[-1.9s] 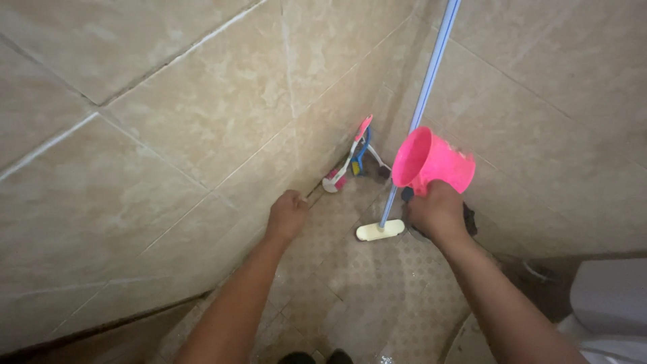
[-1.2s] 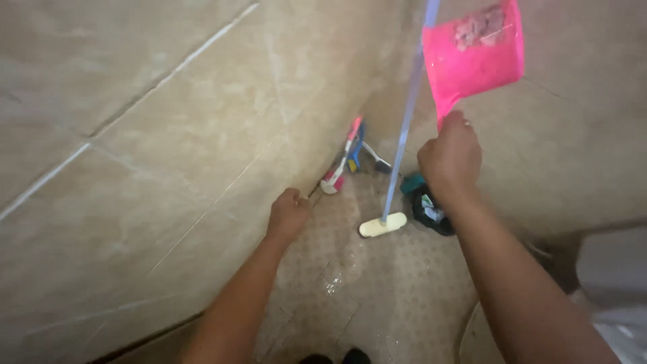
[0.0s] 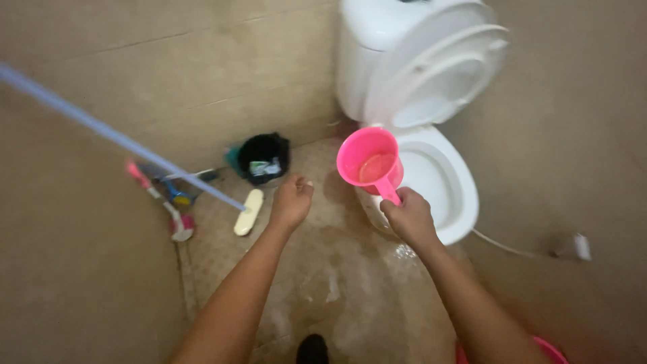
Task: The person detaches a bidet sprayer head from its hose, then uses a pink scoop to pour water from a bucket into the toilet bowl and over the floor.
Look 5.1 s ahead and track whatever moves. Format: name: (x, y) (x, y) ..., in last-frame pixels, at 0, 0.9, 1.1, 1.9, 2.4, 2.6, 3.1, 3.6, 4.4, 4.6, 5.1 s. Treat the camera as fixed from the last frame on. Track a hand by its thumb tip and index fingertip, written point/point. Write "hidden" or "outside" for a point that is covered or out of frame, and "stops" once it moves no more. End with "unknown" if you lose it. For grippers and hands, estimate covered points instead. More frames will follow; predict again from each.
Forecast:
pink plastic water scoop: (371, 161) (597, 360) outside outside outside outside outside outside (419, 258) (368, 226) (201, 222)
left hand: (310, 183)/(303, 177) (490, 311)/(483, 296) (505, 335)/(498, 318) (463, 358)/(458, 347) (463, 362)/(460, 351) outside/(464, 355) outside outside/(513, 351) (364, 252)/(358, 241) (297, 242)/(290, 232) (138, 298)/(134, 290)
right hand: (385, 203)/(391, 204) outside outside outside outside outside outside outside (433, 307)/(436, 308) (386, 270)/(389, 275) (239, 248)/(241, 251)

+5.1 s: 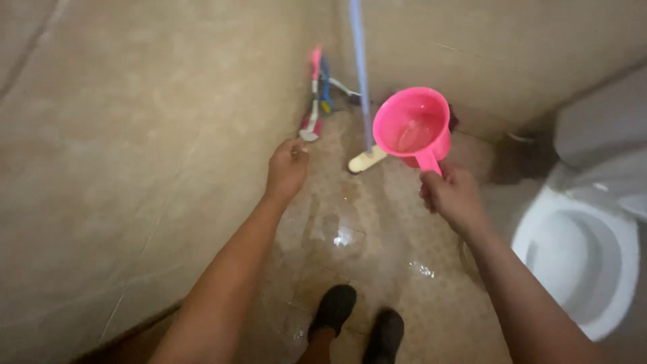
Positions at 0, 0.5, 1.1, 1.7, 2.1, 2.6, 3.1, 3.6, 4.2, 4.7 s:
pink plastic water scoop: (412, 126) (264, 65) (246, 55) (331, 124) (451, 197) (565, 330) outside outside outside outside
left hand: (304, 150)/(301, 143) (196, 157)/(191, 149) (189, 168)/(181, 161) (237, 189)/(232, 182) (330, 211)/(326, 199) (421, 269)/(417, 255) outside/(510, 361) outside outside outside
right hand: (425, 173)/(421, 178) (279, 107)/(283, 110) (267, 121)/(256, 106) (347, 179)/(357, 173) (450, 249)/(460, 256) outside outside outside outside outside

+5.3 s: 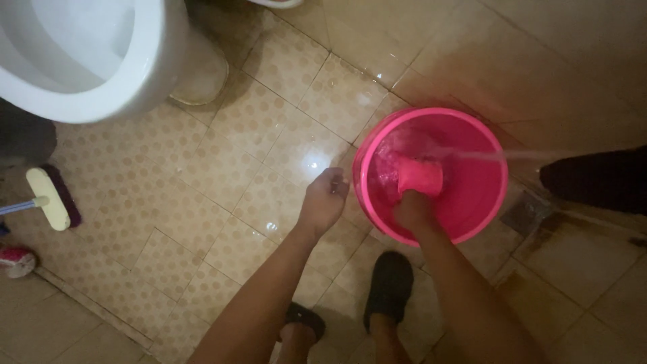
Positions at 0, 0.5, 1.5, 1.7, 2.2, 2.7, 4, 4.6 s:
pink plastic water scoop: (419, 177) (445, 155) (592, 212) (604, 222) outside hidden hidden hidden
left hand: (346, 181)/(341, 172) (340, 182)/(336, 167) (394, 156)/(391, 128) (447, 124)/(445, 106) (575, 138)/(569, 118) outside outside outside
right hand: (393, 206)/(401, 203) (433, 208)/(440, 213) (534, 300)/(532, 307) (536, 304)/(547, 322) outside unknown

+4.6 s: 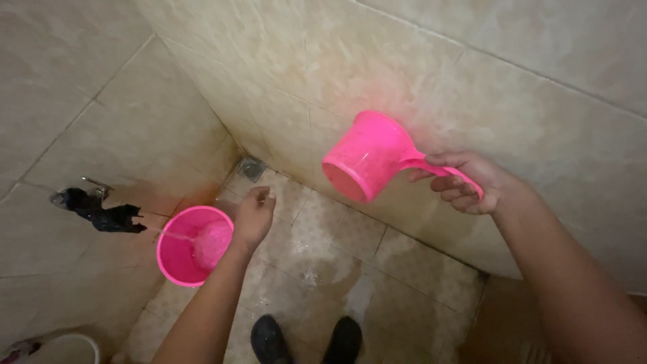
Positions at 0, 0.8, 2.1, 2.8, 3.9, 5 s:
pink plastic water scoop: (368, 156) (226, 225) (178, 237) (173, 237) (168, 239) (174, 235)
left hand: (272, 195)/(267, 188) (187, 263)/(189, 258) (164, 272)/(166, 266) stops
right hand: (432, 158)/(414, 178) (248, 251)/(247, 250) (194, 266)/(212, 262) (189, 268)/(204, 260) (188, 271)/(200, 258) (194, 269)/(202, 262)

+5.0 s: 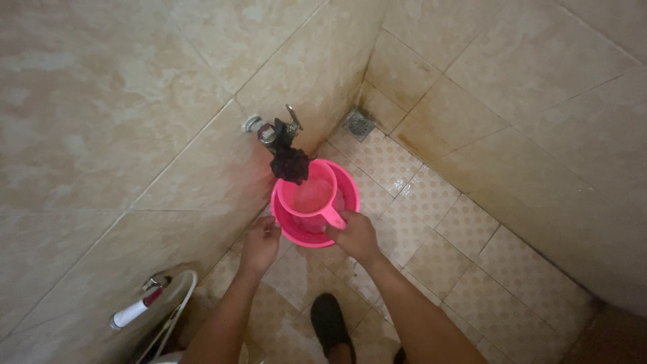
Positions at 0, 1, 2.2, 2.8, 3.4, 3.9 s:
pink plastic water scoop: (307, 189) (389, 178) (292, 187) (281, 184) (279, 184) (277, 191)
left hand: (276, 226)/(273, 218) (294, 225)/(290, 217) (269, 228)/(262, 220) (251, 233)/(246, 223) (252, 232)/(250, 224) (253, 220)/(249, 211)
right hand: (326, 229)/(330, 224) (418, 208)/(416, 209) (306, 225)/(318, 218) (300, 227)/(306, 211) (300, 230)/(304, 215) (302, 235)/(306, 225)

